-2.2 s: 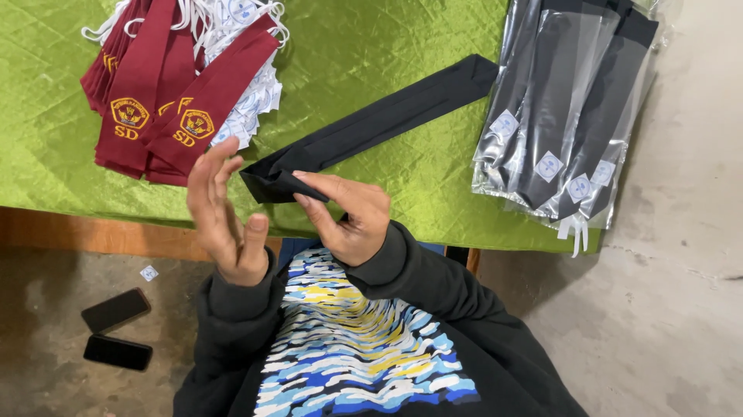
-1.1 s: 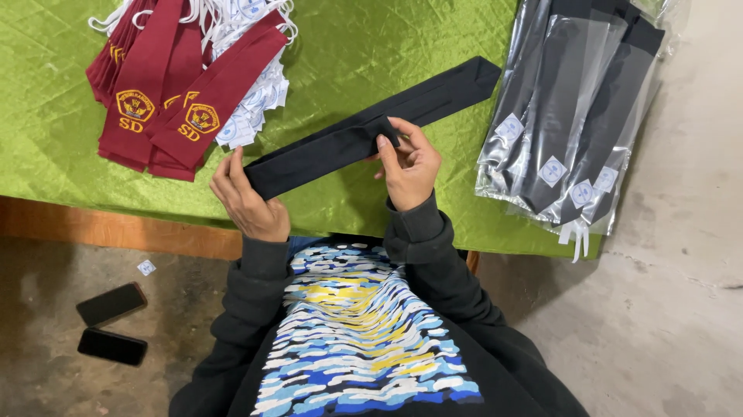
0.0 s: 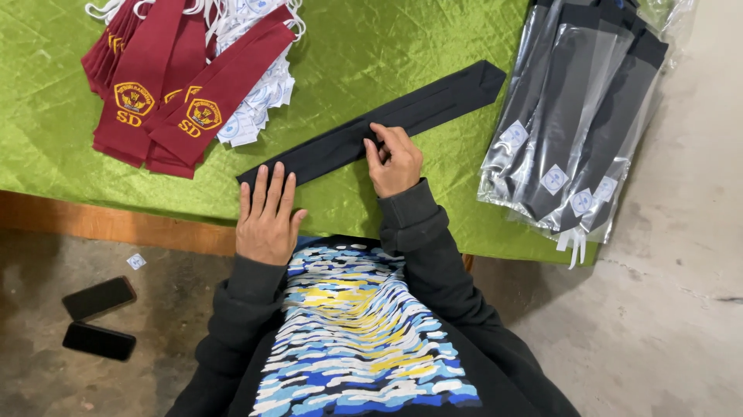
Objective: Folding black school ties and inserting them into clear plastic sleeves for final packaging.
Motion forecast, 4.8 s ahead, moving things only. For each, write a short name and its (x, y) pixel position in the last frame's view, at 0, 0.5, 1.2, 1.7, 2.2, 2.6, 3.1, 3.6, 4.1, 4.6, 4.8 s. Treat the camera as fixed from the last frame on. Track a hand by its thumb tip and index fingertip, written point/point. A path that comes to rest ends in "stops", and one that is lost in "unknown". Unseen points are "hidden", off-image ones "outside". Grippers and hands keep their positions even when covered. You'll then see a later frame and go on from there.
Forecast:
black school tie: (371, 130) (372, 128) (377, 131) (375, 132) (372, 126) (373, 130) (378, 122) (367, 126) (364, 124) stops
left hand: (306, 208)/(293, 174) (304, 209)/(294, 175) (290, 209)/(277, 180) (263, 189)/(221, 169) (266, 202)/(236, 177) (295, 209)/(297, 159) (349, 191)/(346, 182) (348, 188)/(342, 155) (366, 202)/(360, 177) (355, 161)/(336, 126) (369, 157)/(345, 111)
right hand: (370, 140)/(373, 127) (288, 195)/(288, 156) (338, 170)/(353, 128) (323, 181)/(333, 134) (281, 212)/(277, 173) (318, 225)/(298, 201) (379, 136)/(375, 143) (367, 92)/(400, 55) (364, 92)/(383, 74) (358, 109)/(367, 70) (364, 111)/(371, 76)

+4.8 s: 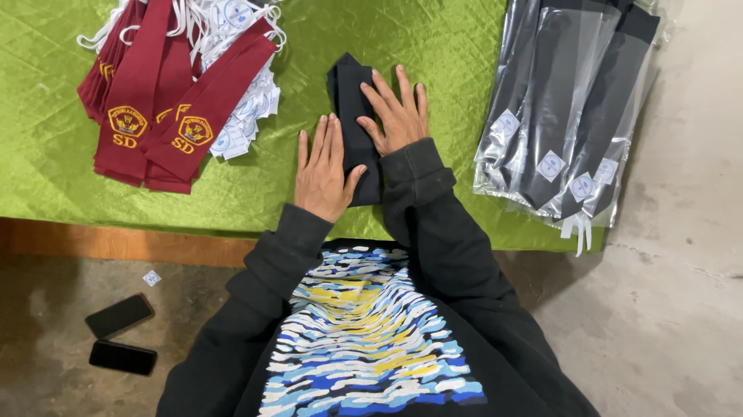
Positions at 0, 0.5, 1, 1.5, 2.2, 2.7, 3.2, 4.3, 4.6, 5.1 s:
black school tie: (355, 131) (365, 132) (397, 111) (396, 102) (390, 127) (389, 121) (385, 124) (381, 132) (387, 132) (395, 121)
left hand: (365, 163)/(338, 121) (356, 151)/(327, 106) (349, 88)/(333, 54) (398, 116)/(394, 71) (382, 193)/(360, 135) (345, 123)/(337, 81) (392, 75)/(389, 40) (389, 62)/(396, 66) (402, 75)/(402, 80) (408, 84)/(400, 60)
right hand: (358, 118)/(361, 83) (365, 124)/(365, 100) (403, 99)/(411, 76) (411, 87)/(419, 87) (408, 72)/(412, 99) (409, 71)/(409, 87) (405, 73)/(409, 48) (407, 72)/(409, 65) (414, 68)/(414, 65) (409, 72)/(414, 89)

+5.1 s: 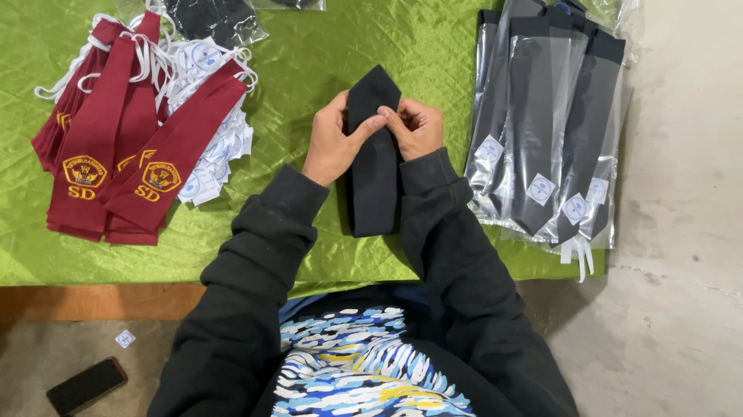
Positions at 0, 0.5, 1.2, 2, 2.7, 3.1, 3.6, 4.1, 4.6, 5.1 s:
black school tie: (374, 154) (377, 149) (374, 153) (365, 160) stops
left hand: (383, 115)/(373, 93) (386, 216)/(378, 173) (371, 229)/(369, 208) (398, 213)/(387, 164) (397, 224)/(378, 178) (398, 280)/(378, 229) (366, 258)/(375, 228) (362, 253)/(376, 228) stops
right hand: (384, 105)/(392, 121) (390, 101)/(399, 119) (385, 102)/(397, 122) (371, 117)/(383, 122) (352, 163)/(351, 118) (364, 123)/(387, 85) (331, 178)/(330, 128) (349, 181)/(349, 132) (349, 113)/(358, 69) (349, 136)/(354, 92)

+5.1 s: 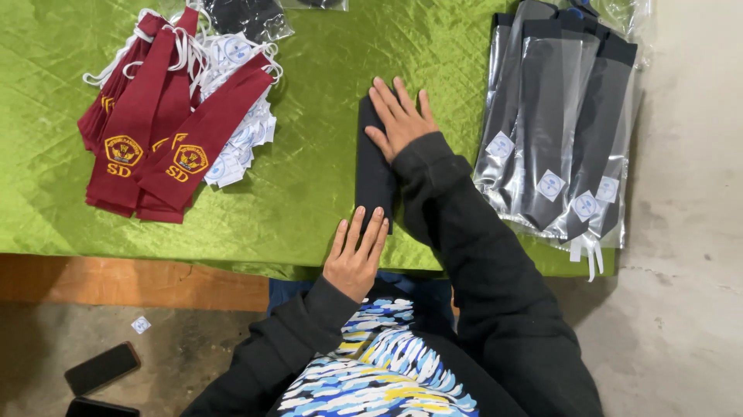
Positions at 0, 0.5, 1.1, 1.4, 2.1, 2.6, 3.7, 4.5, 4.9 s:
white label with blue logo: hidden hidden hidden hidden hidden hidden hidden (219, 154) (366, 102)
left hand: (372, 242)/(387, 219) (371, 243)/(387, 219) (376, 241)/(387, 218) (376, 242)/(387, 219) (375, 243)/(388, 221) (376, 256)/(386, 232) (244, 175)/(235, 178) (211, 152)/(213, 151) (348, 104)/(351, 99)
right hand: (364, 131)/(370, 90) (348, 141)/(351, 97) (374, 115)/(393, 70) (370, 128)/(382, 81) (365, 196)/(348, 166) (366, 134)/(359, 100) (366, 138)/(360, 102) (365, 138)/(360, 102) (417, 104)/(399, 88)

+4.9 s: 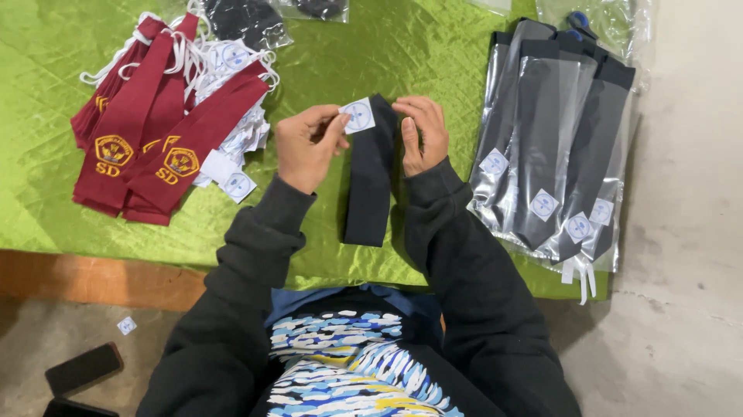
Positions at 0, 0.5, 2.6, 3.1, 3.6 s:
white label with blue logo: (358, 116) (382, 138) stops
stack of empty plastic sleeves: (492, 5) hidden hidden outside hidden
left hand: (340, 117)/(343, 112) (365, 121)/(362, 113) (389, 232)/(372, 138) stops
right hand: (409, 120)/(393, 104) (385, 124)/(386, 122) unknown

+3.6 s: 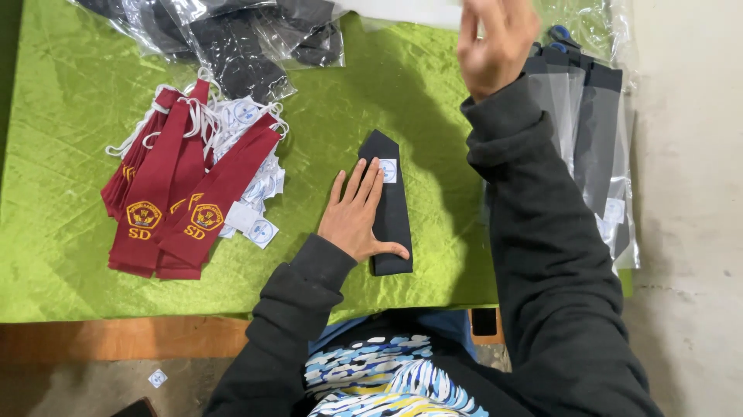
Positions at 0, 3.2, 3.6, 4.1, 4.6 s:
stack of empty plastic sleeves: hidden outside outside (419, 10) (419, 10)
left hand: (409, 256)/(381, 168) (345, 125)/(353, 113) (343, 126)/(353, 116) (345, 124)/(353, 114) (353, 115)/(355, 110)

